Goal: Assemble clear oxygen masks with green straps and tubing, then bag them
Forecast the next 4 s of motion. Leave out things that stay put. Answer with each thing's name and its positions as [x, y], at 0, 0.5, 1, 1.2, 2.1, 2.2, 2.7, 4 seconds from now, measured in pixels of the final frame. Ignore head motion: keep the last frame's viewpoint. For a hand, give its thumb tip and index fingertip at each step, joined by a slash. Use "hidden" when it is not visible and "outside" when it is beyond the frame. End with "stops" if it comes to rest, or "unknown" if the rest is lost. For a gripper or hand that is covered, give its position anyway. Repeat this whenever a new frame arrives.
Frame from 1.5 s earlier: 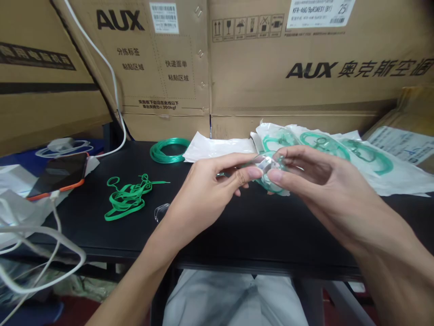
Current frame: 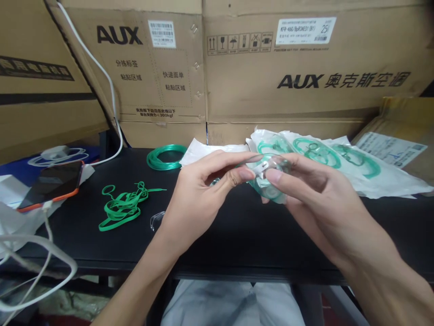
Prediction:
clear oxygen mask: [269, 177] [272, 181] [269, 186] [269, 187] [265, 195] [266, 194] [265, 178] [258, 183]
left hand: [260, 170]/[263, 158] [255, 175]/[259, 173] [253, 178]/[253, 187] [256, 177]/[256, 185] [255, 185]/[256, 193] [258, 181]/[256, 189] [253, 158]/[253, 183] [248, 169]/[266, 172]
right hand: [265, 179]/[271, 174] [264, 178]/[265, 174] [261, 191]/[259, 178] [265, 192]/[263, 180] [267, 191]/[265, 192] [266, 186]/[265, 185] [278, 162]/[280, 166] [265, 166]/[255, 167]

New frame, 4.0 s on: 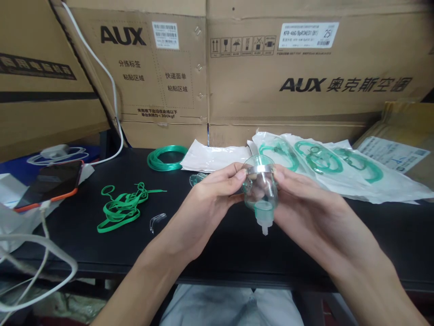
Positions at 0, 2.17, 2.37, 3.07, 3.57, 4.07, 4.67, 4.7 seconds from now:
clear oxygen mask: [261, 187] [244, 222] [244, 222] [244, 222] [244, 222] [244, 222] [244, 222] [239, 222]
green elastic strap: [124, 206] [141, 198] [141, 165] [214, 156] [224, 215] [224, 211] [212, 215] [212, 214]
left hand: [252, 173]/[270, 176] [146, 184]/[146, 188] [135, 148]/[135, 147] [218, 131]/[211, 126] [237, 187]/[237, 191] [236, 183]/[234, 190] [244, 187]/[255, 185] [244, 185]/[254, 183]

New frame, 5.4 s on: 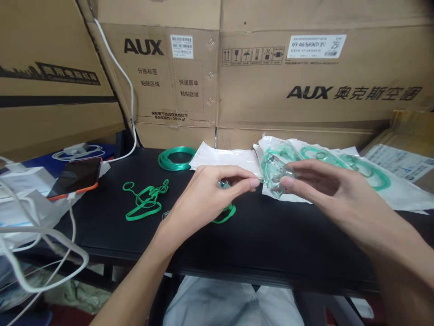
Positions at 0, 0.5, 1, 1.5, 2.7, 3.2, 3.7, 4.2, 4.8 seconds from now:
clear oxygen mask: [278, 174] [275, 173] [269, 178] [269, 189] [267, 198] [267, 191] [270, 187] [272, 183] [275, 172]
green elastic strap: [227, 213] [227, 213] [228, 215] [230, 220] [249, 213] [243, 211] [246, 210] [249, 203] [252, 207]
left hand: [258, 182]/[261, 187] [264, 184]/[265, 189] [268, 183]/[269, 185] [273, 183]/[277, 193] [260, 185]/[254, 206] [246, 200]/[241, 202] [230, 216]/[230, 223] [235, 212]/[234, 217] [250, 180]/[252, 175]
right hand: [278, 180]/[280, 172] [275, 182]/[277, 171] [273, 181]/[275, 161] [277, 181]/[275, 186] [288, 172]/[291, 170] [260, 199]/[259, 175] [262, 195]/[261, 174] [265, 195]/[263, 173] [273, 193]/[275, 159]

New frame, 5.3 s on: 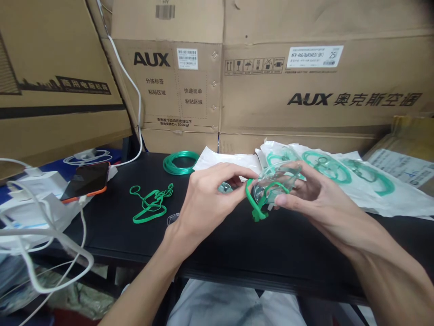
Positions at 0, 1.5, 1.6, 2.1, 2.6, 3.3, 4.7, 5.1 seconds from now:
clear oxygen mask: [274, 185] [279, 212] [280, 213] [283, 228] [279, 223] [263, 219] hidden [276, 190]
green elastic strap: [256, 208] [255, 217] [257, 220] [269, 239] [273, 232] [262, 227] [277, 192] [253, 208]
left hand: [254, 184]/[258, 180] [263, 194]/[265, 195] [263, 195]/[266, 198] [266, 205]/[270, 213] [277, 216]/[278, 207] [268, 196]/[263, 207] [271, 213]/[267, 189] [188, 146]/[183, 145]
right hand: [270, 199]/[274, 175] [269, 186]/[271, 196] [271, 185]/[271, 194] [303, 163]/[303, 172] [286, 174]/[285, 181] [261, 192]/[257, 203] unknown

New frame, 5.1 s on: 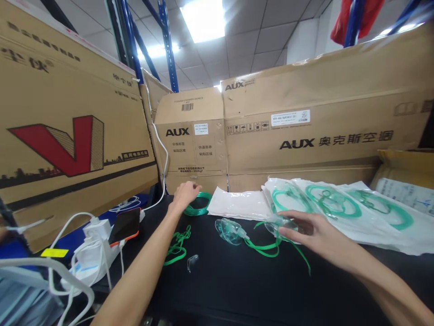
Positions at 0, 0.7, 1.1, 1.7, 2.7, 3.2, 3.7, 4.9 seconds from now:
clear oxygen mask: [282, 227] [278, 231] [278, 232] [278, 233] [333, 208] [263, 242] [325, 274] hidden
green elastic strap: [264, 246] [263, 253] [262, 254] [262, 255] [311, 250] [238, 280] outside hidden
coiled green tubing: [197, 202] [191, 206] [193, 208] [192, 205] [224, 163] [242, 119] [253, 275] [278, 300]
left hand: [204, 189]/[200, 188] [190, 198]/[186, 194] [202, 204]/[198, 203] [201, 191]/[195, 195] [225, 140]/[224, 152] [228, 76]/[237, 102] [232, 243]/[233, 239] [262, 258]/[280, 259]
right hand: [277, 228]/[272, 218] [276, 234]/[269, 220] [277, 237]/[269, 221] [276, 238]/[269, 223] [334, 213]/[325, 196] [261, 257]/[254, 230] [332, 272]/[321, 259] unknown

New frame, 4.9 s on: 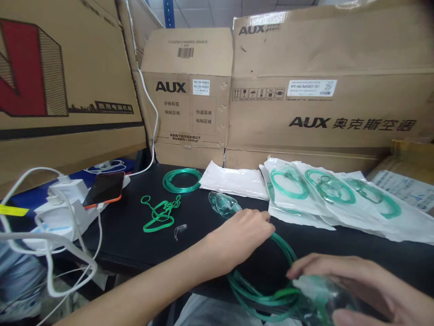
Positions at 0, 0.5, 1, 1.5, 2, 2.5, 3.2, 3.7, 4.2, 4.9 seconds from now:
clear oxygen mask: hidden [302, 262] [336, 286] [294, 295] [317, 226] [294, 235] [284, 225] [283, 217] [274, 226] [277, 227]
green elastic strap: hidden [316, 313] outside outside [318, 288] [304, 295] [275, 281] [269, 274] [258, 275] [273, 277]
coiled green tubing: [263, 272] [262, 279] [259, 250] [259, 251] [259, 256] stops
left hand: [252, 234]/[271, 235] [224, 246]/[231, 236] [225, 268]/[244, 262] [244, 283]/[241, 280] [263, 245]/[264, 247] [261, 227]/[262, 229] [256, 212]/[256, 215] [256, 208]/[256, 214] [256, 219]/[257, 221] [260, 216]/[262, 217]

